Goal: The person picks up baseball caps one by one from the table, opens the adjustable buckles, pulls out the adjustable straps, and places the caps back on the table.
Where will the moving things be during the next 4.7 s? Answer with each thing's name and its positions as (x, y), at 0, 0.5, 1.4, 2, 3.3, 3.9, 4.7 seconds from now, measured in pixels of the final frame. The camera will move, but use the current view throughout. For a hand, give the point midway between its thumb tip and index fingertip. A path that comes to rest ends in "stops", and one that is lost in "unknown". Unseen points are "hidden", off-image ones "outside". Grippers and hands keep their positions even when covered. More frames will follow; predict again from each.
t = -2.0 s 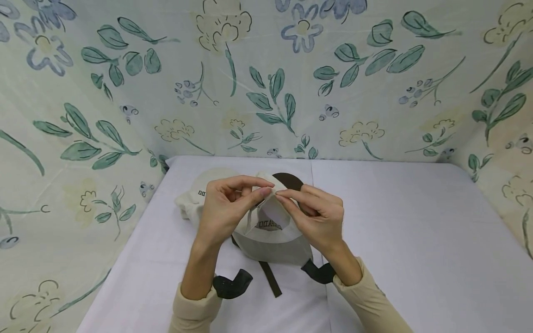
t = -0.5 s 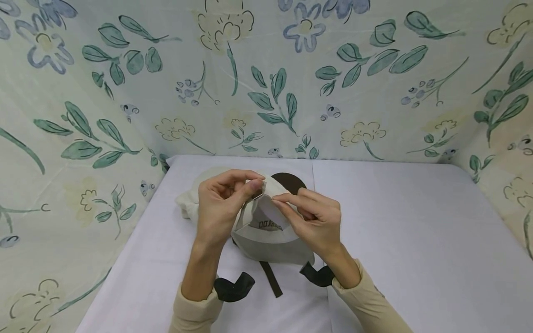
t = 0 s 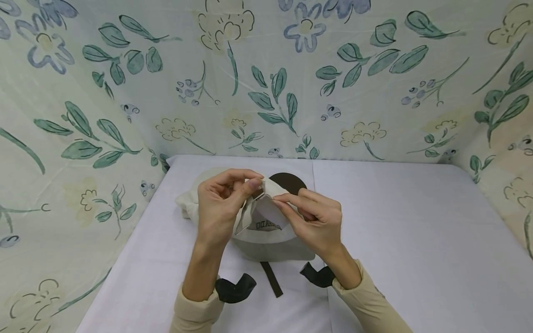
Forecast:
white baseball cap: (270, 226) (270, 225) (268, 224) (266, 224) (254, 223) (256, 224) (258, 230)
left hand: (264, 180) (264, 179) (263, 177) (262, 177) (215, 166) (219, 171) (242, 178)
right hand: (281, 202) (282, 201) (283, 201) (282, 201) (276, 205) (270, 212) (270, 213)

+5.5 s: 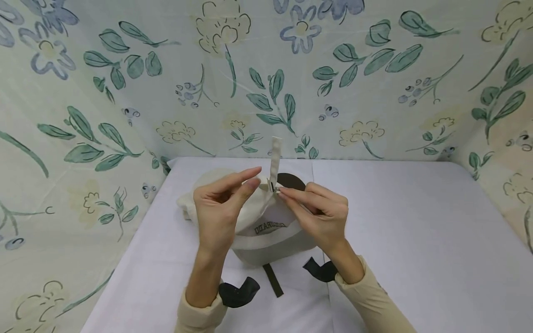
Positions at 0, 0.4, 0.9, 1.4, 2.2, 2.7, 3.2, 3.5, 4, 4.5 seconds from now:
white baseball cap: (268, 225) (276, 224) (288, 223) (292, 222) (295, 220) (302, 218) (308, 214) (313, 208) (316, 207) (313, 211)
left hand: (262, 176) (269, 178) (290, 185) (293, 183) (293, 186) (293, 188) (293, 189) (285, 186) (285, 206) (273, 180)
right hand: (286, 195) (293, 190) (304, 183) (304, 182) (315, 176) (328, 169) (341, 164) (351, 158) (349, 162) (343, 172)

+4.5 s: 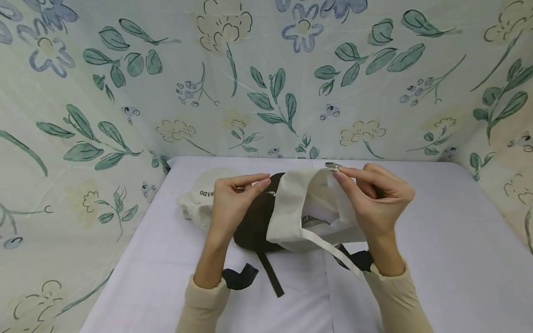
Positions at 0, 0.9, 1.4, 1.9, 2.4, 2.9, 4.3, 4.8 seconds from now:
white baseball cap: (315, 211) (315, 213) (315, 216) (302, 219) (299, 227) (309, 236) (319, 240) (330, 233)
left hand: (274, 180) (280, 181) (283, 185) (280, 182) (285, 190) (291, 197) (307, 201) (319, 196)
right hand: (346, 172) (355, 179) (354, 180) (341, 196) (331, 242) (323, 202) (325, 207) (343, 202)

